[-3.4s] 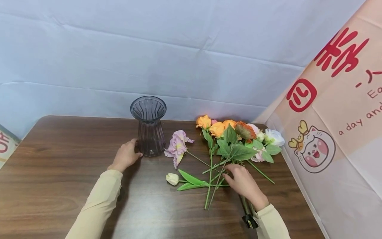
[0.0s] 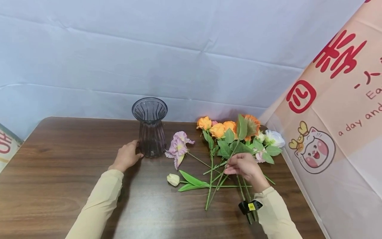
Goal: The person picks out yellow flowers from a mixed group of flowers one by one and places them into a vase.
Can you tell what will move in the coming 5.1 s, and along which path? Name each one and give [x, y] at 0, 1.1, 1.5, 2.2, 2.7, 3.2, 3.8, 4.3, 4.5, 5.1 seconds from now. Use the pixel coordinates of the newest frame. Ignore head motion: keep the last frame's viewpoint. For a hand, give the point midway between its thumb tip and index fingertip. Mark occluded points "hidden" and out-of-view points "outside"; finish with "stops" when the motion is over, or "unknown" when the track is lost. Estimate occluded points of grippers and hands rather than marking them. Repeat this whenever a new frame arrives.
orange sunflower: [238, 143] [237, 135] [237, 132] [234, 119] [228, 107] [225, 89] [226, 77] [220, 76] [215, 77] [203, 81]
right hand: [232, 162] [229, 152] [227, 147] [225, 133] [218, 117] [213, 100] [213, 90] [205, 89] [202, 91] [188, 97]

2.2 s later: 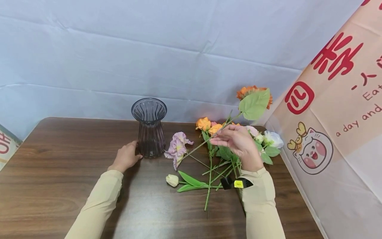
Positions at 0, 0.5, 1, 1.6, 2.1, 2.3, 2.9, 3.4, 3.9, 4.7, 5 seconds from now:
orange sunflower: [233, 119] [227, 108] [224, 90] [225, 78] [219, 77] [215, 78] [203, 82] [193, 86] [180, 89] stops
right hand: [224, 133] [217, 118] [212, 101] [212, 90] [204, 90] [201, 91] [187, 98] [179, 103] [173, 110] [186, 112] [190, 113]

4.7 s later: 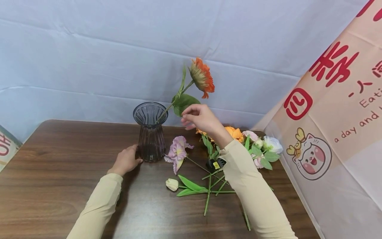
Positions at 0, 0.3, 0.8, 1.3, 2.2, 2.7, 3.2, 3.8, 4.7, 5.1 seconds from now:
right hand: [187, 116] [191, 117] [203, 128] [214, 144] [217, 164] [216, 165] [215, 164] [214, 166] [211, 165] [210, 163]

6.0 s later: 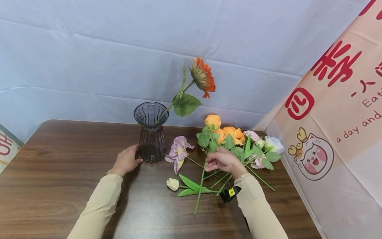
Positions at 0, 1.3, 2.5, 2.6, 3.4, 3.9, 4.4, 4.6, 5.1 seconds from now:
yellow-orange rose: [207, 156] [217, 151] [219, 137] [218, 135] [219, 120] [218, 111] [219, 104] [220, 100] [219, 97]
right hand: [210, 160] [222, 150] [223, 137] [223, 135] [221, 120] [219, 112] [220, 105] [219, 102] [212, 100]

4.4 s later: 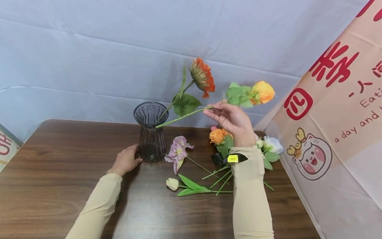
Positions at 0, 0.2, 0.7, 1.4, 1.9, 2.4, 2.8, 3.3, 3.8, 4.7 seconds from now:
yellow-orange rose: [219, 104] [220, 100] [218, 97] [214, 95] [208, 95] [202, 96] [195, 98] [190, 101] [188, 104] [187, 104]
right hand: [219, 105] [219, 102] [212, 100] [201, 101] [194, 104] [188, 107] [182, 110] [175, 113] [174, 117] [190, 124]

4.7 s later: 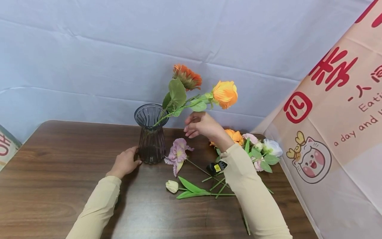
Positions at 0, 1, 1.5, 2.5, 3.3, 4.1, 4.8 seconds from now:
yellow-orange rose: [218, 151] [218, 151] [218, 151] [218, 151] [230, 167] stops
right hand: [191, 126] [218, 143] [231, 156] [241, 175] stops

